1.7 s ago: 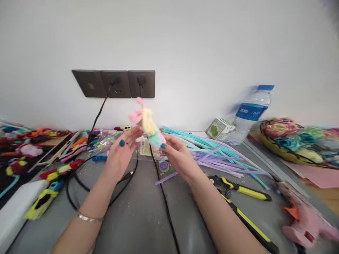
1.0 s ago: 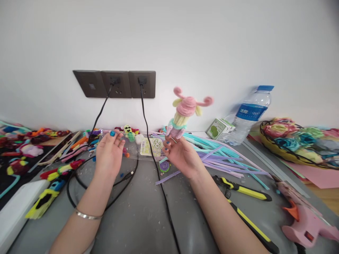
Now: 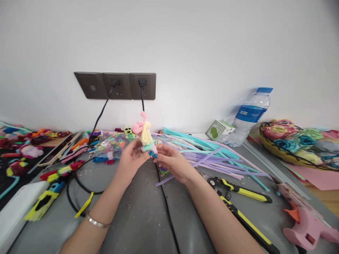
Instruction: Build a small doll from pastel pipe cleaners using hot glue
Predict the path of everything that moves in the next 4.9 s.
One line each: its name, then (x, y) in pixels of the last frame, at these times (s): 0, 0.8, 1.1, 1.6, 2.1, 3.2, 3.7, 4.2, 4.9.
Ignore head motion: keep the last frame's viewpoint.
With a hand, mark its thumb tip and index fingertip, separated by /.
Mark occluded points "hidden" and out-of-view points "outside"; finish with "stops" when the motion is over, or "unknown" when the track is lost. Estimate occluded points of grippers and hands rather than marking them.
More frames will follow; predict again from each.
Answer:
pastel pipe cleaner doll: (147, 138) (146, 138) (147, 138) (146, 139) (155, 143) (159, 143) (158, 147) stops
left hand: (152, 150)/(149, 141) (152, 152)/(145, 138) (154, 153)/(149, 142) (152, 153)/(149, 144) (152, 156)/(151, 145) (154, 155)/(152, 144) (153, 156)/(153, 146) stops
right hand: (152, 155)/(152, 150) (152, 156)/(150, 150) (153, 154)/(151, 149) (152, 156)/(151, 151) (156, 151)/(156, 140) (163, 143)/(160, 140) (157, 152)/(156, 139) stops

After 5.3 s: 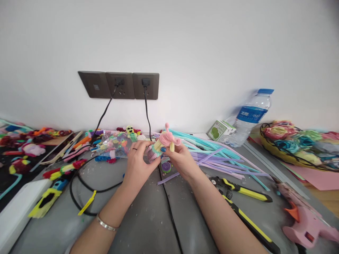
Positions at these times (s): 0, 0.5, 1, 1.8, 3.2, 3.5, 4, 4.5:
pastel pipe cleaner doll: (159, 145) (155, 143) (158, 146) (171, 139) (176, 136) (176, 136) (162, 153) (159, 157)
left hand: (155, 154)/(155, 146) (147, 151)/(149, 143) (147, 150)/(151, 144) (138, 142)/(141, 130) (132, 136)/(128, 134) (139, 139)/(135, 135) (144, 140)/(135, 148) (120, 130)/(129, 151)
right hand: (161, 148)/(160, 141) (166, 142)/(166, 137) (179, 134)/(174, 134) (170, 139)/(170, 135) (180, 134)/(177, 130) (180, 134)/(176, 129) (167, 150)/(155, 149) (163, 153)/(150, 154)

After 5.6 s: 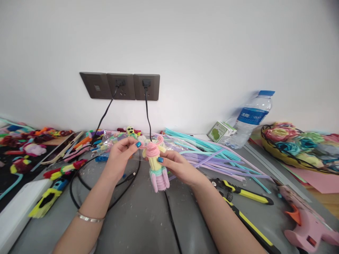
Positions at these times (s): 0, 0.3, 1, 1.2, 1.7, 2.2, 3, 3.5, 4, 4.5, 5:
pastel pipe cleaner doll: (156, 164) (156, 164) (150, 182) (149, 188) (150, 175) (172, 138) (166, 146) (180, 135) (183, 134) (184, 134) (170, 140)
left hand: (142, 144)/(137, 148) (140, 143)/(137, 147) (134, 140)/(129, 137) (134, 140)/(130, 138) (136, 141)/(132, 137) (131, 139)/(127, 136) (126, 133)/(123, 139) (123, 131)/(128, 139) (128, 133)/(132, 146) (133, 136)/(134, 150) (155, 152)/(157, 152)
right hand: (157, 159)/(148, 161) (157, 159)/(148, 162) (152, 179)/(148, 168) (149, 185)/(148, 175) (150, 170)/(146, 159) (178, 136)/(177, 132) (171, 141)/(166, 135) (186, 134)/(187, 135) (190, 133)/(190, 134) (190, 133)/(192, 136) (176, 137)/(175, 134)

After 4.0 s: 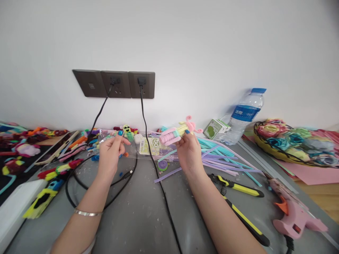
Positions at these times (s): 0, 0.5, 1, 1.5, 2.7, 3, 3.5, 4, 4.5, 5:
pastel pipe cleaner doll: (179, 132) (179, 132) (166, 137) (161, 139) (139, 122) (140, 124) (146, 129) (144, 130) (151, 142) (152, 143)
left hand: (124, 131)/(128, 144) (129, 134)/(130, 149) (151, 150)/(154, 150) (156, 155)/(156, 150) (139, 137)/(135, 143) (140, 140)/(137, 143) (141, 143)/(142, 144) (140, 145)/(141, 143) (143, 153)/(143, 154) (144, 153)/(143, 154)
right hand: (185, 131)/(185, 132) (186, 131)/(187, 134) (172, 135)/(171, 132) (167, 137)/(166, 132) (174, 160)/(170, 161) (173, 162)/(168, 164) (166, 151)/(165, 146) (163, 156)/(162, 156) (179, 138)/(177, 136) (178, 140)/(171, 139)

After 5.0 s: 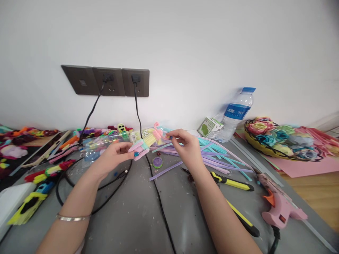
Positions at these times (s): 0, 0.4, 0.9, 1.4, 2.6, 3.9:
pastel pipe cleaner doll: (147, 142) (144, 136) (140, 128) (139, 127) (140, 128) (141, 129)
left hand: (139, 153)/(138, 153) (136, 146)/(138, 143) (135, 140)/(135, 137) (133, 139)/(135, 136) (134, 140)/(136, 137) (136, 142)/(136, 137)
right hand: (173, 138)/(166, 137) (177, 141)/(170, 142) (161, 158)/(146, 152) (162, 153)/(150, 146) (159, 156)/(146, 149) (156, 155)/(151, 151)

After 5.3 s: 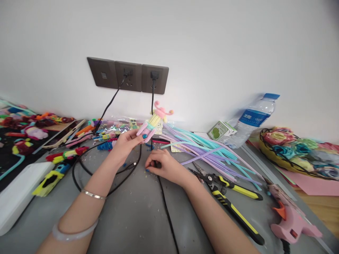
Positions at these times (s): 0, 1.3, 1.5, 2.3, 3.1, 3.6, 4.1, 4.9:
pastel pipe cleaner doll: (152, 123) (155, 128) (157, 133) (155, 137) (156, 179) stops
tiny black craft eye: (146, 169) (182, 131) (183, 129) (191, 129) (174, 133) (171, 137) (172, 136) (159, 143)
left hand: (148, 136)/(148, 131) (149, 140)/(149, 135) (149, 145)/(150, 138) (144, 147)/(146, 145) (146, 179)/(147, 181) (103, 137)/(106, 134) (102, 137)/(103, 134) (158, 144)/(157, 147)
right hand: (147, 168)/(147, 169) (184, 131)/(184, 133) (187, 130)/(186, 130) (193, 129)/(194, 131) (176, 134)/(176, 133) (172, 136)/(172, 137) (174, 135)/(173, 137) (162, 144)/(163, 147)

